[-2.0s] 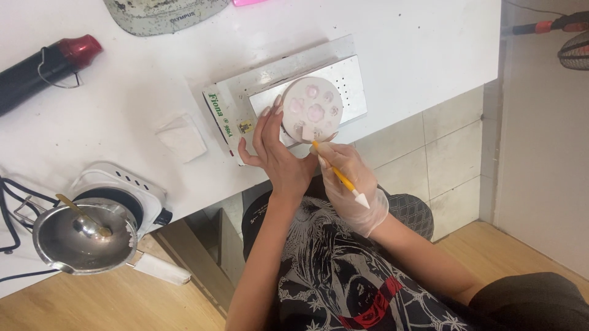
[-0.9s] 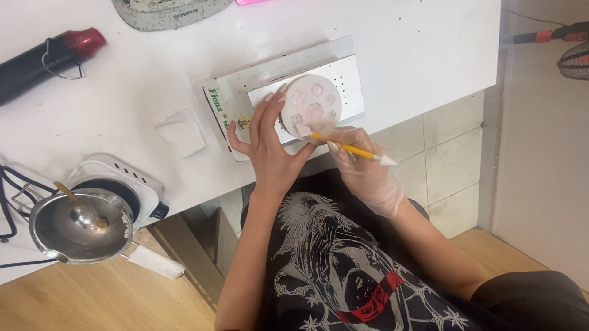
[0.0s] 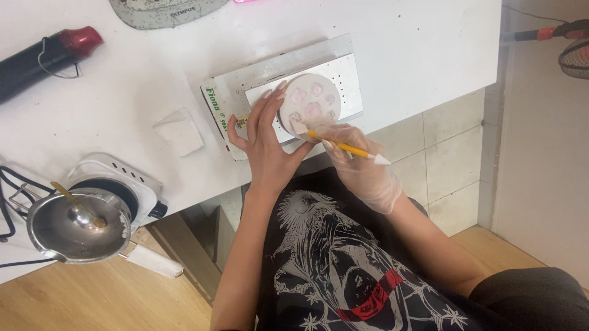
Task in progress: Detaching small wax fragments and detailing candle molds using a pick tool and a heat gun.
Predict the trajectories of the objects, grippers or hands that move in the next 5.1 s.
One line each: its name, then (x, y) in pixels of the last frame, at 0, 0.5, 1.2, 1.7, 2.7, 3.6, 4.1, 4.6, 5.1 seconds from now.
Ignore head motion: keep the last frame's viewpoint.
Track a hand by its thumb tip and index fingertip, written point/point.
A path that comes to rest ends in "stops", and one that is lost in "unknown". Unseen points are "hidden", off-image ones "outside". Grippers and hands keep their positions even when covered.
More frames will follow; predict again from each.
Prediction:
yellow sculpting tool with white tips: (341, 145) (342, 146) (348, 142) (343, 137) (348, 135) (333, 155) (350, 123) (346, 133) (342, 132)
right hand: (325, 143)/(325, 135) (326, 143)/(328, 134) (328, 141)/(328, 134) (328, 137)/(331, 134) (331, 138)/(327, 127) (314, 148)/(310, 136) (331, 121)/(338, 119) (326, 128)/(334, 129) (325, 125)/(333, 128)

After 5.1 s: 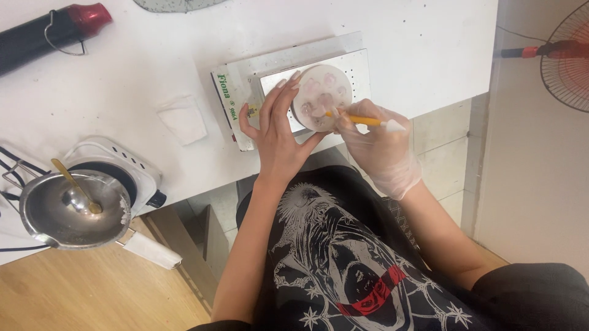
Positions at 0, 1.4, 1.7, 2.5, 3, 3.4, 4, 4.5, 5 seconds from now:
yellow sculpting tool with white tips: (355, 119) (352, 108) (379, 92) (151, 196) (147, 197) (163, 186) (146, 250) (177, 244) (262, 221)
round white silicone flower mold: (321, 97) (322, 94) (316, 93) (313, 85) stops
steel melting pot with white handle: (75, 209) (75, 209) (75, 209) (75, 209) (70, 204) (70, 199) (81, 190) (74, 193) (62, 207)
left hand: (333, 131)/(293, 89) (334, 129)/(293, 87) (330, 134)/(276, 89) (135, 244)/(157, 223) (126, 233)/(159, 218) (124, 233)/(158, 219) (131, 227)/(163, 212) (126, 232)/(160, 217) (114, 246)/(153, 233)
right hand: (338, 111)/(346, 114) (331, 103)/(338, 104) (368, 83)/(363, 99) (135, 200)/(146, 202) (131, 199)/(138, 198) (146, 188)/(155, 188) (141, 248)/(116, 247) (174, 237)/(145, 244) (242, 214)/(230, 214)

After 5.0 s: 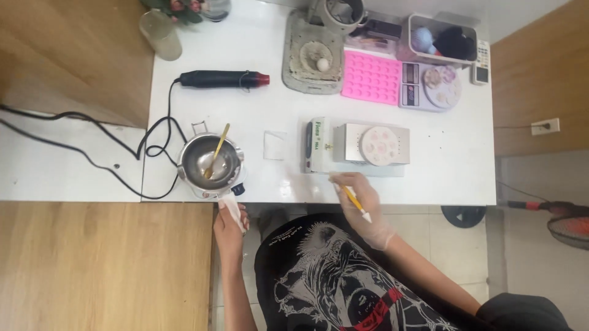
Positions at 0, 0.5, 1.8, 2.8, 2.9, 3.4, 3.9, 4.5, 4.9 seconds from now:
yellow sculpting tool with white tips: (350, 195) (448, 143) (404, 168) (423, 167) (434, 163) (453, 154) (450, 148) (469, 132) (357, 155)
round white silicone flower mold: (379, 145) (379, 145) (377, 147) (383, 145) (382, 146) (383, 141) (388, 140) stops
left hand: (221, 201)/(244, 208) (282, 185)/(258, 184) (382, 170)/(360, 138) (398, 170)/(367, 130) (398, 169)/(366, 131) (392, 163)/(371, 123) (389, 165)/(380, 112) (310, 175)/(289, 167) (218, 233)/(219, 228)
right hand: (335, 190)/(333, 182) (445, 131)/(437, 142) (392, 162)/(396, 156) (409, 159)/(412, 158) (419, 156)/(419, 157) (453, 146)/(440, 148) (446, 139)/(433, 147) (460, 125)/(442, 124) (346, 146)/(326, 164)

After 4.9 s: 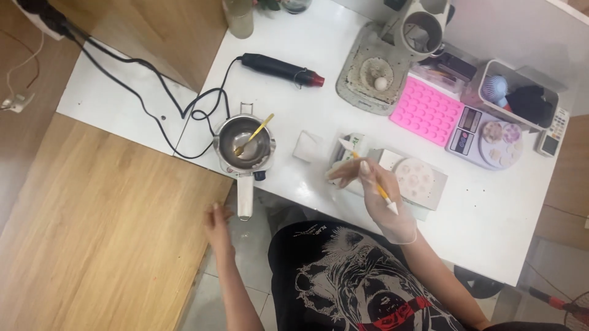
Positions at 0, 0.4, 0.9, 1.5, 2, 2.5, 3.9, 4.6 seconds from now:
yellow sculpting tool with white tips: (370, 177) (325, 172) (298, 147) (265, 144) (265, 147) (252, 151) (275, 144) (272, 138)
left hand: (215, 207)/(218, 203) (257, 189)/(265, 182) (214, 192)/(244, 192) (240, 185)/(256, 196) (245, 185)/(260, 193) (246, 183)/(261, 193) (249, 181)/(265, 190) (250, 180)/(265, 192)
right hand: (362, 164)/(338, 176) (320, 157)/(309, 158) (289, 146)/(284, 147) (254, 144)/(263, 142) (256, 146)/(263, 148) (246, 151)/(251, 150) (263, 143)/(264, 144) (264, 134)/(265, 135)

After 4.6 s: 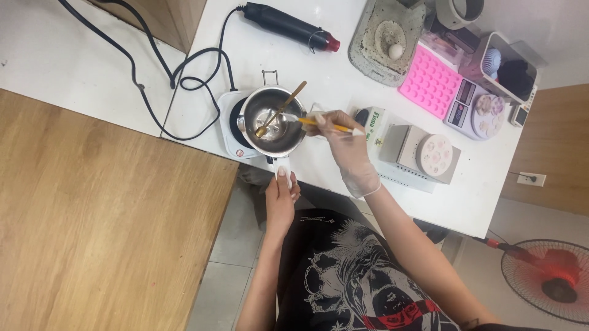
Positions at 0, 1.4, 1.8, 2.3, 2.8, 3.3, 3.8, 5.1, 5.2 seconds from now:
yellow sculpting tool with white tips: (324, 125) (335, 162) (321, 132) (322, 140) (344, 140) (388, 165) (391, 154) (306, 111) (300, 117)
steel melting pot with white handle: (273, 121) (271, 119) (272, 119) (266, 121) (264, 118) (270, 124) (271, 139) stops
small gold spoon: (281, 109) (281, 109) (281, 109) (281, 109) (281, 109) (281, 109) (281, 109) (280, 132) (280, 137)
left hand: (281, 170)/(296, 182) (280, 167)/(295, 181) (280, 166)/(295, 180) (271, 167)/(284, 183) (268, 169)/(282, 181) (261, 174)/(273, 177) (281, 219)/(270, 212) (252, 197)/(239, 193) (256, 197)/(243, 192)
right hand: (317, 120)/(313, 121) (338, 152)/(331, 159) (320, 137)/(319, 133) (314, 150)/(313, 143) (341, 135)/(333, 138) (391, 157)/(367, 159) (388, 142)/(366, 125) (288, 126)/(280, 126) (292, 122)/(286, 121)

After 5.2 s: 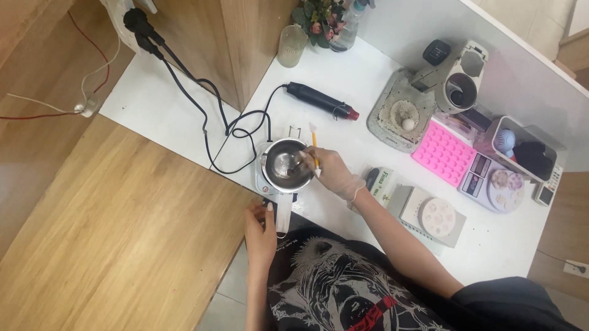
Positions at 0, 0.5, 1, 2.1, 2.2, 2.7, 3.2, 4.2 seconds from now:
yellow sculpting tool with white tips: (315, 150) (324, 140) (309, 151) (332, 137) (334, 140) (376, 141) (500, 169) (490, 215)
steel melting pot with white handle: (288, 165) (288, 165) (288, 165) (291, 161) (295, 161) (316, 156) (421, 180) (438, 188)
small gold spoon: (296, 163) (307, 155) (295, 166) (310, 148) (310, 149) (350, 148) (468, 177) (456, 204)
left hand: (270, 210)/(261, 205) (272, 220)/(266, 216) (272, 225)/(268, 220) (289, 196)/(293, 212) (291, 196)/(294, 212) (307, 195)/(312, 209) (394, 214)/(391, 235) (418, 229)/(412, 245)
right hand: (307, 152)/(303, 152) (311, 152)/(308, 149) (306, 151)/(303, 148) (322, 145)/(317, 144) (323, 147)/(318, 145) (361, 151)/(354, 144) (481, 186)/(476, 172) (468, 226)/(473, 218)

